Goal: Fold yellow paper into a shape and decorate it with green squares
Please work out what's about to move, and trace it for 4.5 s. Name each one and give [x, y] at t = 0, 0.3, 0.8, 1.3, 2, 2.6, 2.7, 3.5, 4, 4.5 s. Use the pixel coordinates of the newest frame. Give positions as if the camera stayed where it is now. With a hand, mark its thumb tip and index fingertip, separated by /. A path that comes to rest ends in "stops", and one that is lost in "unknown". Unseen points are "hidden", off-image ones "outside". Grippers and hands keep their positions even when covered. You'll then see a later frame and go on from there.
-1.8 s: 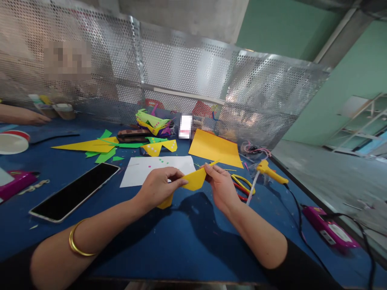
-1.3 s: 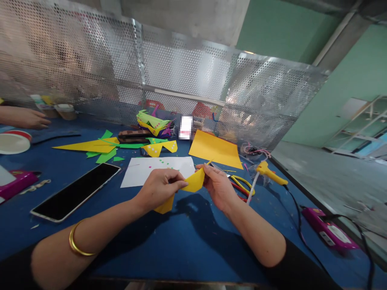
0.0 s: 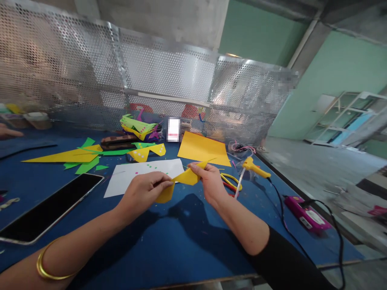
folded yellow paper glasses: [178, 179] [180, 175] [183, 172] [181, 175] [175, 199] [174, 212] [175, 210] [174, 210] [174, 211] [169, 214]
yellow hot glue gun: [253, 167] [253, 167] [253, 167] [253, 167] [253, 167] [253, 167] [253, 167] [257, 158] [214, 180] [194, 203]
left hand: [171, 181]/[170, 187] [167, 179]/[167, 184] [165, 180]/[169, 180] [167, 182]/[169, 182] [156, 206]/[158, 205] [164, 214]/[165, 217] [165, 212]/[165, 216] [163, 211]/[165, 217] [161, 214]/[166, 218] [159, 214]/[163, 223]
right hand: [190, 165]/[190, 165] [193, 164]/[193, 163] [197, 161]/[198, 161] [196, 163]/[196, 163] [192, 200]/[195, 195] [185, 216]/[183, 215] [196, 200]/[190, 198] [260, 165]/[259, 162] [215, 189]/[211, 187] [195, 215]/[202, 215]

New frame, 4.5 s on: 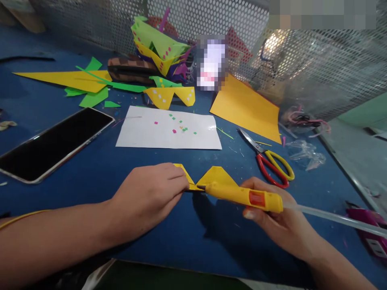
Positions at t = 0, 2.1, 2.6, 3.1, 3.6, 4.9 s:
yellow hot glue gun: [245, 197] [248, 207] [252, 208] [270, 203] [261, 200] [241, 199]
right hand: [238, 208]/[242, 205] [237, 217]/[244, 210] [239, 216]/[247, 211] [254, 212]/[255, 205] [248, 210]/[251, 204] [235, 211]/[238, 200]

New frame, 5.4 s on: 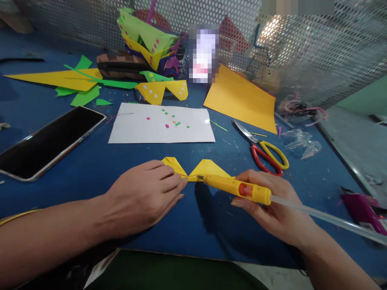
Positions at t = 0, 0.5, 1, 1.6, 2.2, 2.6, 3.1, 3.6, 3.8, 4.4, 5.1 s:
yellow hot glue gun: [239, 188] [244, 182] [311, 132] [309, 136] [313, 139] stops
left hand: [184, 193]/[187, 184] [184, 198]/[190, 188] [181, 200]/[186, 186] [179, 200]/[188, 190] [180, 200]/[184, 191] [181, 198]/[186, 192] [180, 197]/[185, 188] [175, 193]/[182, 188] stops
right hand: [231, 198]/[237, 191] [239, 192]/[240, 186] [303, 141]/[309, 136] [316, 140]/[317, 140] [204, 207]/[187, 186] [203, 203]/[188, 183] [200, 205]/[188, 182] [209, 198]/[194, 180] [206, 199]/[192, 181] [208, 199]/[192, 181] [199, 202]/[188, 181]

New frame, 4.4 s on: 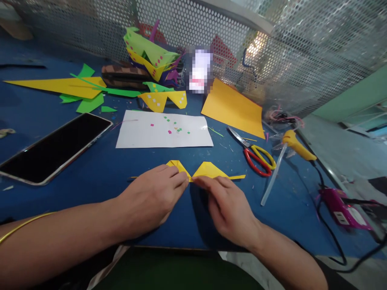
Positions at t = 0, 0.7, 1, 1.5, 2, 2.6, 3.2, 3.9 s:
left hand: [180, 193]/[187, 187] [180, 194]/[187, 188] [180, 193]/[186, 187] [181, 194]/[186, 189] [181, 193]/[186, 189] [179, 192]/[186, 188] [183, 179]/[189, 179] [209, 148]/[205, 142]
right hand: [211, 196]/[196, 180] [203, 199]/[193, 181] [222, 189]/[208, 176] [211, 193]/[196, 179] [209, 187]/[210, 185] [211, 187]/[207, 173] [220, 164]/[214, 156] [234, 153]/[220, 139]

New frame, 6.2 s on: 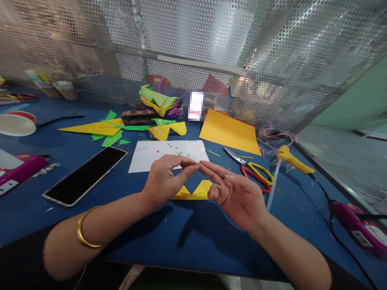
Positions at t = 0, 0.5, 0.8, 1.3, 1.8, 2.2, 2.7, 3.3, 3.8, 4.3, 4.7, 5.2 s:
left hand: [195, 165]/[196, 167] [193, 163]/[198, 166] [194, 165]/[198, 168] [194, 165]/[198, 168] [190, 161]/[193, 164] [197, 165]/[193, 166] [200, 166]/[193, 168] [193, 160]/[190, 163] [200, 166]/[193, 170] [191, 159]/[188, 163] [196, 165]/[190, 174] [200, 173]/[202, 176]
right hand: [226, 177]/[205, 164] [228, 177]/[206, 164] [228, 177]/[205, 164] [228, 177]/[206, 164] [229, 177]/[207, 163] [228, 176]/[205, 164] [227, 177]/[204, 166] [231, 171]/[211, 160] [227, 176]/[204, 168] [227, 173]/[209, 163] [211, 179]/[209, 170] [214, 171]/[211, 165]

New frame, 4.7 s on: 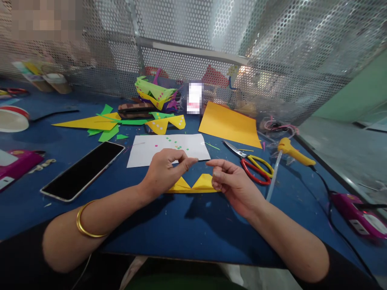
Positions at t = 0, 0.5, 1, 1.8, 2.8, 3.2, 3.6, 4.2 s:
left hand: [194, 158]/[189, 167] [199, 166]/[201, 169] [197, 165]/[200, 171] [199, 166]/[201, 172] [198, 166]/[200, 170] [195, 164]/[198, 170] [200, 162]/[194, 163] [202, 167]/[194, 168]
right hand: [210, 172]/[209, 164] [214, 163]/[210, 158] [209, 169]/[203, 161] [210, 169]/[203, 161] [213, 171]/[204, 160] [214, 170]/[203, 160] [219, 167]/[204, 161] [221, 167]/[202, 165]

